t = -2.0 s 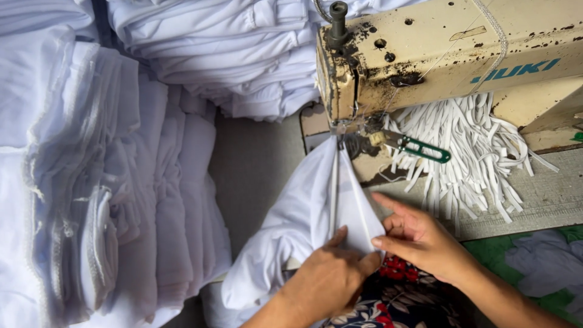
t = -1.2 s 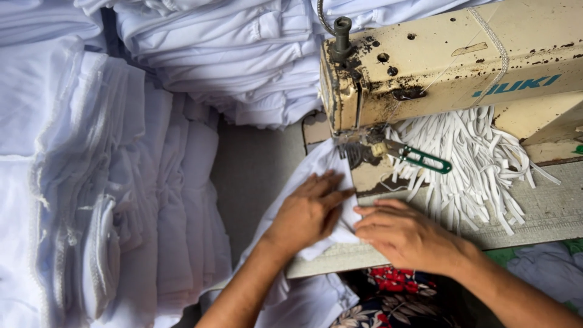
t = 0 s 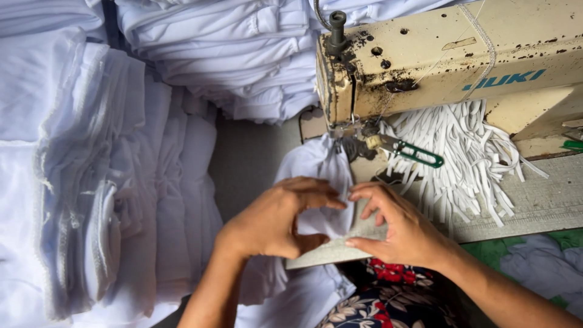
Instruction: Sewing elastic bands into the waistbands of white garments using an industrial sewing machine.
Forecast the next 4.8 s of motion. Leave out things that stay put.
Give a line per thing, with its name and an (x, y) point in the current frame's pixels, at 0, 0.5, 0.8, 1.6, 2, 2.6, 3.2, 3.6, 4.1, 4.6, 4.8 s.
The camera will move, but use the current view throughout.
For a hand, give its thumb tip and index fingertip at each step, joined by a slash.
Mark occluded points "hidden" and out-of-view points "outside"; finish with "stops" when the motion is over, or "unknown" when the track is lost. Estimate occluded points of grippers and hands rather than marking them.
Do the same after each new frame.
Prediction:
white garment: (310, 187) (324, 192) (301, 192) (302, 224) (294, 218) (289, 191) (277, 200) (297, 215) (293, 203) (282, 193) (280, 191)
left hand: (316, 236)/(342, 212) (314, 240)/(311, 205) (253, 229)/(264, 197) (366, 301)/(376, 261) (365, 253)/(348, 251) (323, 177)/(333, 166) (353, 205)/(343, 190) (365, 282)/(354, 273) (357, 235)/(329, 245) (338, 196)/(345, 184) (321, 186)/(331, 178)
right hand: (351, 248)/(352, 201) (369, 192)/(377, 178) (370, 220)/(367, 212) (377, 259)/(370, 215) (365, 267)/(371, 267) (355, 203)/(345, 200) (343, 261)/(356, 257) (372, 246)/(377, 237) (363, 264)/(363, 263) (355, 218)/(350, 217) (348, 190)/(345, 188)

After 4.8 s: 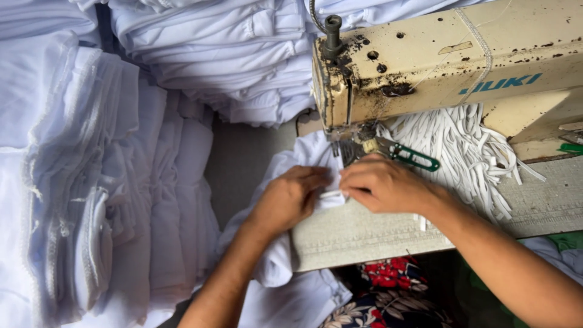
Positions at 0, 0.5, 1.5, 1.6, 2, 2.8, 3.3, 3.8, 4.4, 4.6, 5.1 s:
white garment: (278, 196) (290, 193) (302, 210) (300, 205) (305, 205) (301, 225) (289, 203) (289, 181) (286, 204) (285, 194) (281, 188)
left hand: (319, 191)/(329, 182) (340, 224)/(335, 223) (327, 228)/(318, 247) (320, 224)/(308, 243) (299, 205)/(286, 223) (363, 291)/(363, 265) (340, 212)/(350, 194) (316, 213)/(317, 210) (334, 227)/(355, 206) (331, 209)/(349, 187) (333, 205)/(346, 186)
right hand: (345, 194)/(342, 193) (346, 260)/(347, 248) (343, 254)/(340, 228) (341, 245)/(344, 228) (343, 249)/(344, 236) (376, 270)/(362, 263) (360, 246)/(350, 240) (350, 188)/(340, 185) (366, 268)/(357, 262) (358, 243)/(348, 236) (351, 234)/(344, 227)

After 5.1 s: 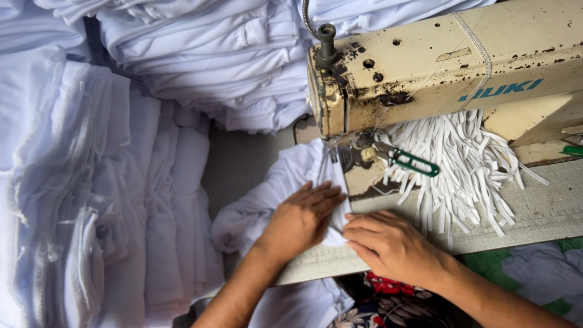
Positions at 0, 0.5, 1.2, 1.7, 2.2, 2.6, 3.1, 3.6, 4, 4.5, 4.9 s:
white garment: (278, 196) (260, 170) stops
white garment: hidden (295, 310) outside (290, 326) outside outside outside outside (355, 317) (367, 238) (364, 224)
left hand: (332, 212)/(344, 192) (310, 169)/(317, 160) (315, 288)/(306, 273) (248, 324)/(243, 309) outside outside outside outside (347, 312)/(334, 277) (336, 182)/(338, 177) (325, 155)/(319, 147)
right hand: (350, 241)/(343, 234) (323, 216)/(305, 185) (323, 303)/(328, 292) (325, 277)/(327, 271) outside outside outside outside/(380, 318) (390, 288)/(386, 284) (369, 177)/(380, 176) (375, 147)/(387, 142)

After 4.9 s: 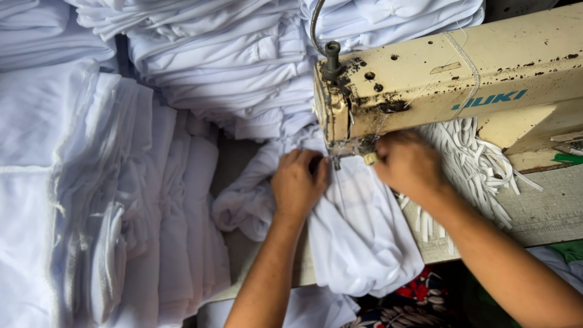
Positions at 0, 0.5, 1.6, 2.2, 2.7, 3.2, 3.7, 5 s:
white elastic band: hidden (440, 174) (343, 224) (347, 251) (341, 192) (343, 192) (339, 194) hidden
left hand: (324, 161)/(319, 154) (331, 199)/(335, 186) (239, 249)/(240, 248) (345, 246)/(350, 225) (331, 183)/(335, 182) (333, 183)/(328, 171) (323, 185)/(335, 178) (363, 191)/(346, 162)
right hand: (372, 154)/(383, 149) (430, 167)/(434, 160) (448, 207)/(445, 201) (350, 253)/(350, 245) (344, 185)/(342, 181) (344, 180)/(355, 171) (363, 175)/(348, 177) (558, 140)/(539, 141)

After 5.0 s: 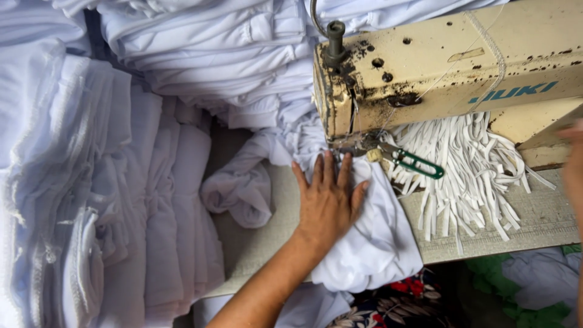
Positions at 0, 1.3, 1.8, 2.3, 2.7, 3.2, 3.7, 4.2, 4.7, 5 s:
white garment: (369, 226) (344, 226) (354, 231) (296, 230) (293, 227) (280, 225) (284, 200) (286, 205) (297, 218) (303, 234)
white elastic band: hidden hidden (342, 187) (336, 197) (333, 204) hidden hidden hidden hidden (336, 206)
left hand: (367, 185)/(349, 152) (344, 204)/(346, 178) (345, 273)/(313, 226) (339, 180)/(325, 175) (357, 307)/(369, 276) (341, 229)/(354, 209) (317, 180)/(329, 167) (330, 239)/(335, 213) (343, 230)/(347, 225) (366, 311)/(375, 277)
right hand: (579, 131)/(557, 132) (384, 150)/(387, 138) (366, 210)/(378, 184) (346, 284)/(346, 275) (376, 273)/(366, 230) (365, 274)/(353, 271) (352, 209)/(342, 207) (343, 223)/(335, 200) (366, 279)/(371, 285) (374, 270)/(370, 221)

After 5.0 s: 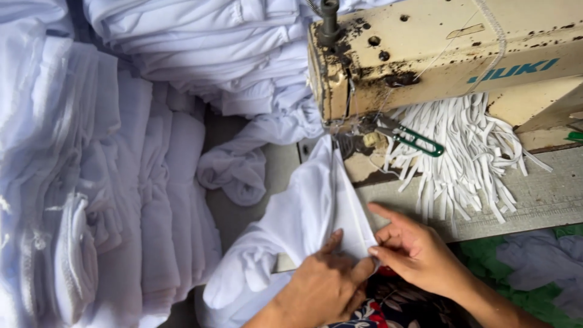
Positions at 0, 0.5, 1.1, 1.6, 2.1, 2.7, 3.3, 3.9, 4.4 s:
white garment: (301, 219) (286, 202) (289, 179) (281, 193) (304, 217) (299, 218) (288, 203) (291, 173) (282, 204)
left hand: (364, 293)/(373, 260) (337, 217)/(352, 196) (307, 170)/(313, 165) (372, 206)/(356, 191) (361, 291)/(375, 261) (372, 292)/(372, 249) (338, 213)/(352, 193) (311, 172)/(304, 172) (334, 209)/(336, 199)
right hand: (372, 254)/(368, 206) (359, 256)/(352, 253) (341, 169)/(334, 168) (338, 253)/(342, 244) (372, 241)/(368, 192) (371, 246)/(361, 209) (361, 252)/(354, 249) (345, 166)/(338, 166) (359, 265)/(350, 257)

